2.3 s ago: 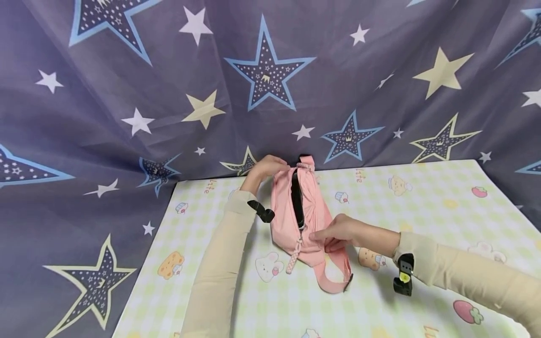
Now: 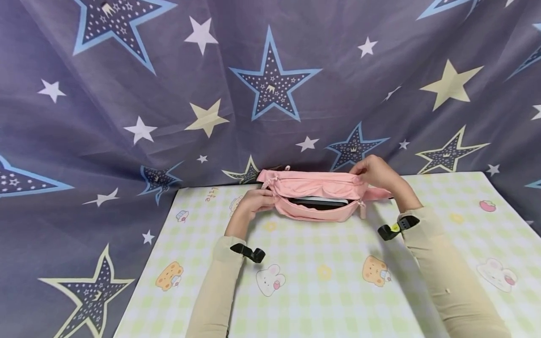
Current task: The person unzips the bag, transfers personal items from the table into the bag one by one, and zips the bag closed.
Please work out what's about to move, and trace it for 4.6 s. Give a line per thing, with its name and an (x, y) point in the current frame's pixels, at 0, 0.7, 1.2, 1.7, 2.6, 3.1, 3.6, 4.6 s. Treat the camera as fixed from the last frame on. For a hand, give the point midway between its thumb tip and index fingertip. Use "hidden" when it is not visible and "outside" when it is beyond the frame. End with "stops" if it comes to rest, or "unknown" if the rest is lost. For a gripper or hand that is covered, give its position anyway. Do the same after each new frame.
left hand: (271, 196) (272, 182) (273, 180) (271, 176) (270, 175) (268, 174) (303, 170) (355, 205)
right hand: (344, 178) (344, 181) (343, 193) (346, 189) (347, 183) stops

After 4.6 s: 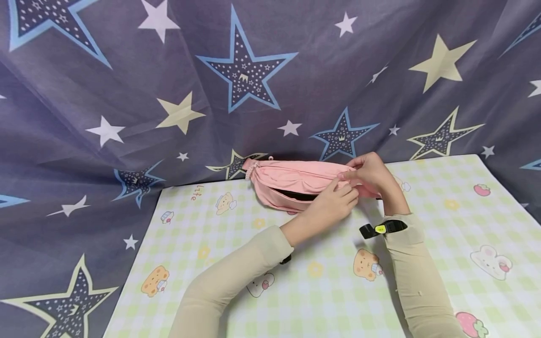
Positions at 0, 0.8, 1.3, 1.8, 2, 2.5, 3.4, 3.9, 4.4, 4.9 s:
left hand: (344, 199) (337, 202) (332, 198) (329, 195) (323, 196) (316, 196) (294, 194) (285, 190) (276, 190) (273, 190)

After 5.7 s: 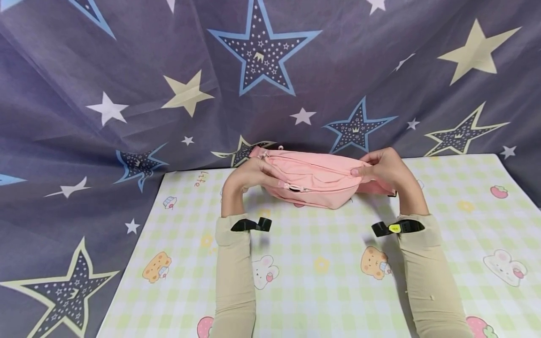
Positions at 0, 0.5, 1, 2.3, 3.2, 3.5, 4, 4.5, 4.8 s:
left hand: (277, 180) (273, 179) (265, 178) (254, 175) (244, 168) (240, 168) (251, 181) (250, 173) (244, 168)

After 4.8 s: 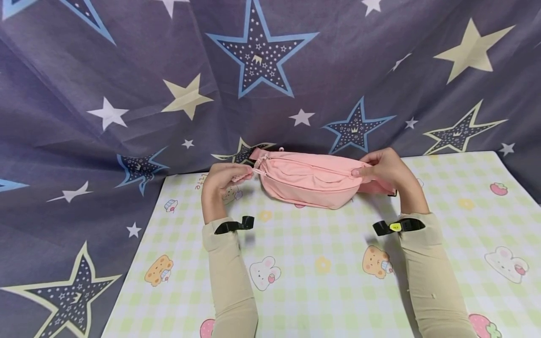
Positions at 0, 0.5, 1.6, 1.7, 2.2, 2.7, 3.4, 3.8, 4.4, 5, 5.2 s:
left hand: (244, 169) (245, 172) (246, 161) (245, 160) (245, 160) (252, 164) (257, 164) (259, 165) (254, 168) (253, 172) (254, 173)

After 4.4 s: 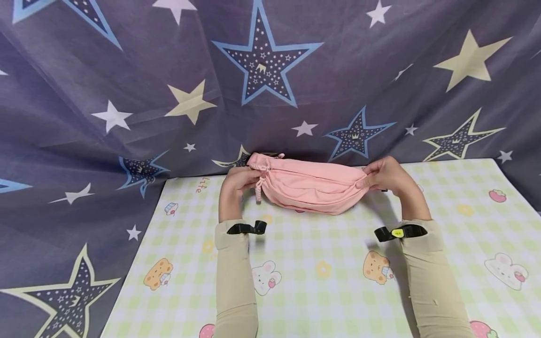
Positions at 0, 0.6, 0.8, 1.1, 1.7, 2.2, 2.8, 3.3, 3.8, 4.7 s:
pink waist bag: (312, 185) (311, 187) (312, 187) (314, 189) (312, 180) (298, 172) (293, 177) (292, 179) stops
left hand: (256, 172) (255, 176) (255, 177) (255, 178) (247, 167) (236, 164) (232, 170) (233, 172) (235, 174) (236, 176)
right hand: (350, 181) (350, 181) (350, 183) (353, 184) (358, 171) (344, 157) (336, 162) (333, 165) stops

